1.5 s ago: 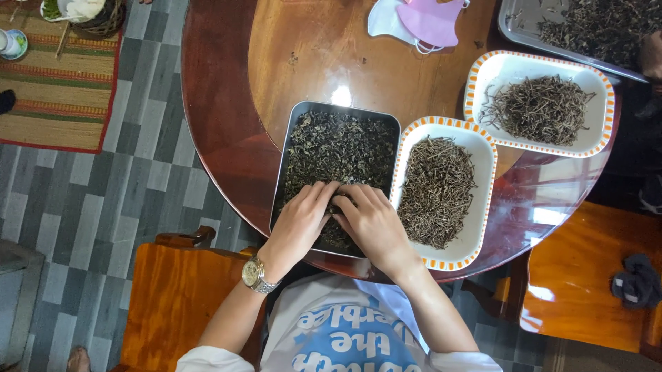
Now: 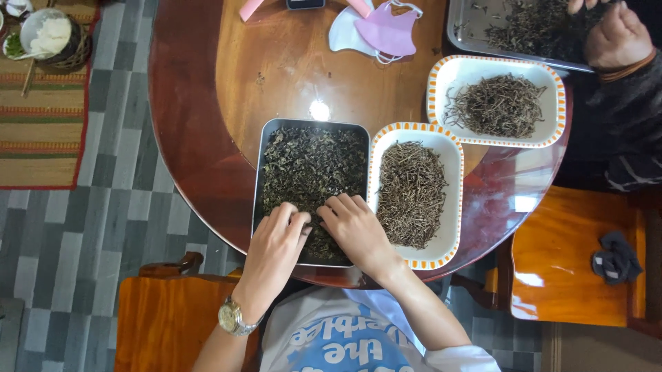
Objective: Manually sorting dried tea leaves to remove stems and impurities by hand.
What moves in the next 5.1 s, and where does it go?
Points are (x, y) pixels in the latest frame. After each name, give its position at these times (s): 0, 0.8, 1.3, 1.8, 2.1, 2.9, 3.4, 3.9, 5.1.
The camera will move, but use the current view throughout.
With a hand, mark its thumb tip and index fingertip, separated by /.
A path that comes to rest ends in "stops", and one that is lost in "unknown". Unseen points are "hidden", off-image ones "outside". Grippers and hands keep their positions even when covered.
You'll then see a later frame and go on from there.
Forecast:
pile of dried dark green tea leaves: (312, 181) (313, 181) (312, 183) (313, 184) (311, 186) (314, 193) stops
left hand: (308, 232)/(307, 223) (304, 221)/(304, 207) (306, 221)/(302, 217) (309, 224)/(300, 223) (317, 223)/(301, 226) (328, 200)/(338, 175) (316, 192)/(326, 184) (346, 181)/(346, 142) (333, 169)/(340, 164)
right hand: (321, 221)/(326, 218) (324, 220)/(320, 214) (321, 222)/(320, 209) (325, 224)/(326, 216) (335, 230)/(337, 224) (406, 222)/(408, 227) (405, 220)/(406, 225) stops

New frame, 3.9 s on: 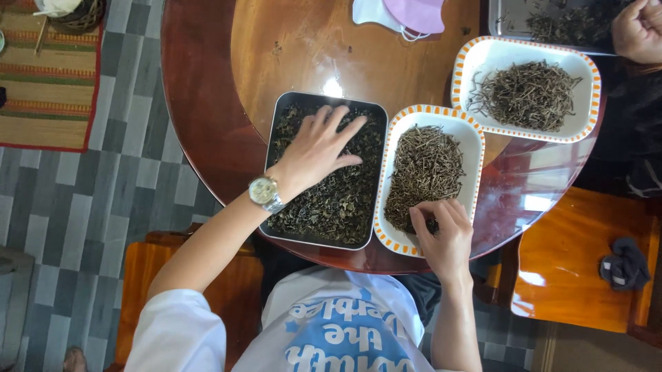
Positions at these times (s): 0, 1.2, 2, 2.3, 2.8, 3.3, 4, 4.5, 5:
left hand: (359, 161)/(363, 120) (346, 148)/(354, 143) (330, 137)/(329, 133) (331, 141)/(327, 141) (333, 191)/(317, 157) (320, 154)/(334, 141) (298, 181)/(306, 175) (302, 172)/(309, 171) (314, 174)/(308, 171)

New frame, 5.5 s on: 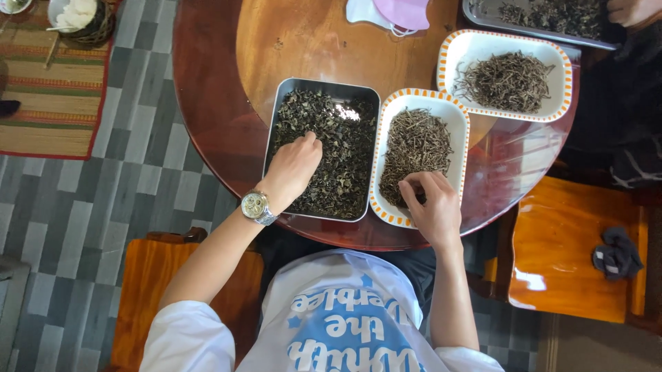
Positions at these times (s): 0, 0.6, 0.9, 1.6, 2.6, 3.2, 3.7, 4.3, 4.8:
pile of dried dark green tea leaves: (323, 153) (323, 151) (321, 148) (321, 148) (319, 152) (308, 154) (323, 153) (323, 155) (326, 166)
left hand: (310, 158)/(309, 156) (334, 156)/(325, 150) (391, 181)/(383, 180) (407, 178)/(405, 174) (345, 194)/(356, 177) (344, 168)/(351, 159) (328, 191)/(338, 164) (332, 172)/(346, 166) (355, 148)/(364, 144)
right hand: (403, 179)/(405, 183) (401, 181)/(405, 183) (391, 194)/(407, 187) (405, 183)/(410, 183) (409, 181)/(409, 188) (405, 179)/(407, 183) (411, 179)/(411, 186) (405, 180)/(407, 184) (403, 198)/(407, 195)

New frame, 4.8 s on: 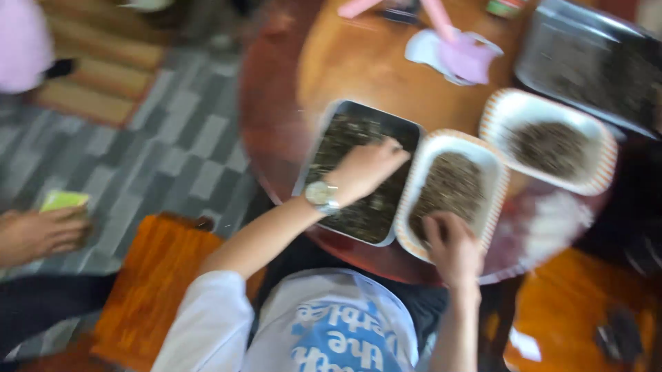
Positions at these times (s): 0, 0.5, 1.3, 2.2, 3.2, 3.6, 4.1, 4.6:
left hand: (390, 162)/(400, 160) (376, 135)/(384, 126) (364, 146)/(373, 136) (390, 155)/(385, 146) (341, 204)/(351, 170) (336, 207)/(354, 178) (350, 187)/(372, 175) (357, 199)/(382, 172)

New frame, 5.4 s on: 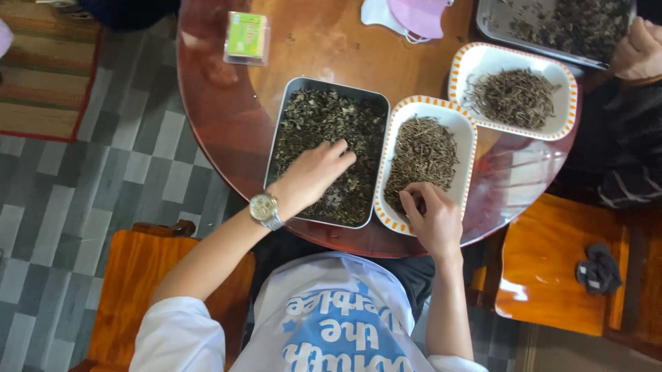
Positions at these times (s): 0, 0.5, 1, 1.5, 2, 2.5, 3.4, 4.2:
left hand: (326, 168)/(348, 163) (338, 126)/(353, 110) (336, 121)/(331, 115) (329, 130)/(332, 127) (330, 126)/(339, 126) (327, 141)/(330, 149) (334, 203)/(334, 203) (319, 209)/(308, 174)
right hand: (404, 191)/(407, 192) (404, 190)/(408, 192) (405, 191)/(407, 195) (404, 189)/(407, 192) (404, 190)/(407, 192) (403, 191)/(408, 193) (338, 200)/(342, 203) (416, 198)/(426, 215)

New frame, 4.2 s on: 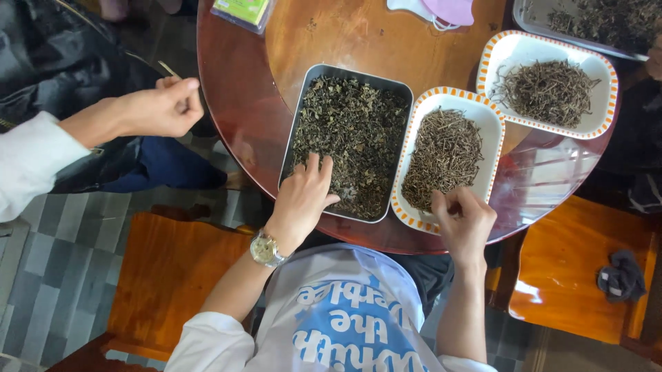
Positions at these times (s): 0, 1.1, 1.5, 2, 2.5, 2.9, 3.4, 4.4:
left hand: (335, 198)/(326, 162) (334, 143)/(337, 139) (329, 139)/(336, 141) (345, 156)/(349, 151) (337, 162)/(345, 161) (346, 169)/(346, 170) (395, 186)/(394, 189) (426, 192)/(423, 193)
right hand: (437, 192)/(446, 210) (429, 185)/(430, 195) (428, 187)/(429, 195) (426, 187)/(429, 194) (426, 188)/(429, 195) (426, 188)/(429, 195) (422, 191)/(423, 191) (435, 190)/(431, 191)

